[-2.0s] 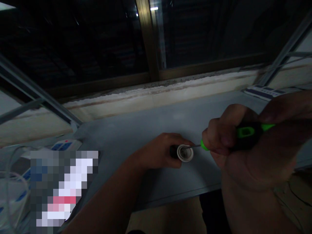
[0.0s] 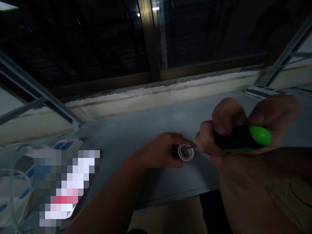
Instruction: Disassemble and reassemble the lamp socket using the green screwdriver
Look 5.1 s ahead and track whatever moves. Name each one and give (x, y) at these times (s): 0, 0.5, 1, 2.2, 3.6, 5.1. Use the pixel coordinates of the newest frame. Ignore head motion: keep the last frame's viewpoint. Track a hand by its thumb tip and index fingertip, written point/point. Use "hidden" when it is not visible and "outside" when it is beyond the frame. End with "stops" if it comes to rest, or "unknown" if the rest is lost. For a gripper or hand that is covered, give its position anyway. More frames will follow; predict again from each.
green and black screwdriver: (232, 139) (231, 141) (232, 139) (225, 129) (238, 146) (239, 158)
left hand: (183, 165)/(194, 157) (182, 165)/(194, 155) (181, 165)/(193, 155) (181, 165)/(192, 156) (183, 165)/(193, 153) (190, 168)/(196, 159)

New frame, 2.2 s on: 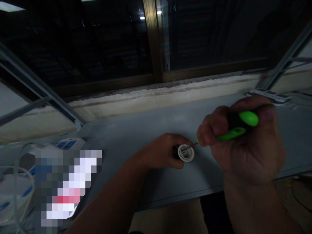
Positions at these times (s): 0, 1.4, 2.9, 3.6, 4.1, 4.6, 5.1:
green and black screwdriver: (229, 130) (242, 147) (244, 158) (252, 152) (228, 140) (233, 131) (236, 131)
left hand: (183, 166)/(194, 157) (185, 166)/(195, 155) (192, 169)/(198, 160) (193, 168)/(198, 157) (195, 169)/(194, 161) (195, 167)/(194, 158) (195, 165)/(196, 155)
right hand: (275, 107)/(247, 114) (292, 134)/(246, 143) unknown

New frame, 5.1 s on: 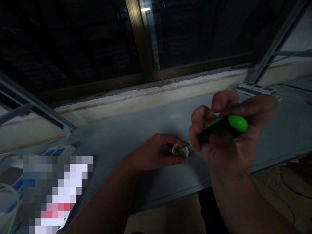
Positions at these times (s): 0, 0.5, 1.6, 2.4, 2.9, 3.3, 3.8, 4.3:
green and black screwdriver: (214, 131) (213, 131) (225, 135) (216, 130) (220, 139) (222, 141) (224, 143) (224, 139)
right hand: (223, 134)/(242, 118) (239, 135)/(226, 121) (285, 108)/(234, 126) (237, 135)/(239, 119) (237, 158)/(238, 127) unknown

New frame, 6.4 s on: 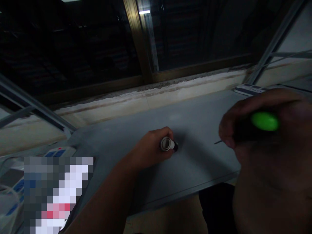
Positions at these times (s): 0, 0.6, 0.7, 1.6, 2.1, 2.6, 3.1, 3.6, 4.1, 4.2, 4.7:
green and black screwdriver: (250, 127) (221, 125) (218, 127) (215, 127) (220, 124) (190, 129) (191, 132) (186, 138) (187, 139) (186, 140) (188, 137)
white threaded socket collar: (167, 144) (153, 139) (153, 139) (152, 135) (152, 133) stops
dark brown socket housing half: (175, 146) (170, 147) (170, 147) (167, 143) (165, 128) (173, 132) (172, 134) (168, 143) (167, 145) (167, 146) (164, 145)
dark brown socket housing half: (175, 144) (171, 145) (171, 145) (169, 142) (167, 126) (175, 130) (175, 132) (172, 140) (173, 142) (173, 143) (176, 144)
left hand: (172, 151)/(173, 144) (157, 143)/(158, 135) (156, 143)/(159, 134) (169, 148)/(175, 142) (168, 133)/(167, 121) (176, 141)/(175, 130) (177, 145)/(173, 133) (174, 156)/(166, 144) (174, 157)/(169, 142) (174, 158)/(169, 144) (172, 156)/(167, 144)
right hand: (266, 107)/(228, 121) (222, 106)/(206, 121) (218, 107)/(204, 123) (214, 109)/(201, 124) (210, 112)/(203, 121) (176, 138)/(175, 132) (176, 140)/(176, 135) (172, 150)/(173, 143) (173, 152)/(169, 141) (173, 154)/(169, 142) (178, 150)/(176, 143)

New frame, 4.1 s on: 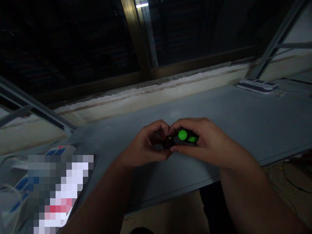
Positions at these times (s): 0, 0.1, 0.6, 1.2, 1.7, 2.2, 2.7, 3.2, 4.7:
green and black screwdriver: (186, 136) (186, 137) (188, 135) (192, 125) (191, 127) (192, 128) (193, 128) (189, 131) (185, 136)
dark brown socket housing half: (166, 142) (166, 143) (163, 142) (163, 129) (166, 134) (162, 128) (166, 143) (164, 152) (165, 154)
dark brown socket housing half: (172, 140) (172, 141) (176, 141) (179, 140) (179, 140) (179, 140) (179, 140) (179, 140) (166, 135)
metal plug prong with wire: hidden hidden hidden (168, 125) (173, 130) (177, 135) (180, 149) stops
left hand: (173, 154)/(168, 140) (173, 156)/(168, 142) (171, 154)/(166, 141) (165, 126)/(166, 123) (167, 128)/(171, 128) (166, 128)/(164, 127) (169, 149)/(169, 144) (168, 158)/(169, 153) (170, 142)/(171, 135)
right hand: (173, 150)/(168, 138) (172, 152)/(168, 140) (177, 148)/(175, 140) (182, 130)/(178, 121) (181, 128)/(177, 130) (184, 133)/(182, 135) (190, 134)/(183, 126) (189, 133)/(179, 130) (174, 139)/(173, 135)

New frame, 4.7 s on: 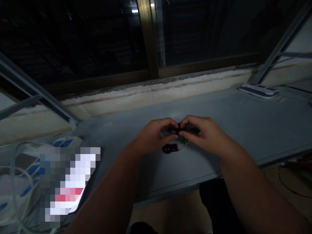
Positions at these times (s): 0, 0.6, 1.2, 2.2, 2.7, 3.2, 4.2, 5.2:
green and black screwdriver: (192, 131) (197, 124) (178, 117) (174, 118) stops
dark brown socket housing half: (175, 129) (159, 115) (150, 114) (156, 116) (158, 117) (159, 117) (165, 122) (165, 125)
left hand: (177, 137)/(178, 130) (157, 114)/(159, 112) (153, 114)/(153, 109) (161, 118)/(160, 113) (164, 118)/(164, 112) (164, 119)/(163, 111) (172, 130)/(171, 117) (175, 131)/(174, 122)
right hand: (182, 134)/(180, 131) (203, 130)/(197, 124) (177, 123)/(175, 123) (183, 132)/(180, 136) (183, 132)/(179, 134) (185, 134)/(181, 138) (178, 124)/(176, 123) (172, 129)/(173, 128)

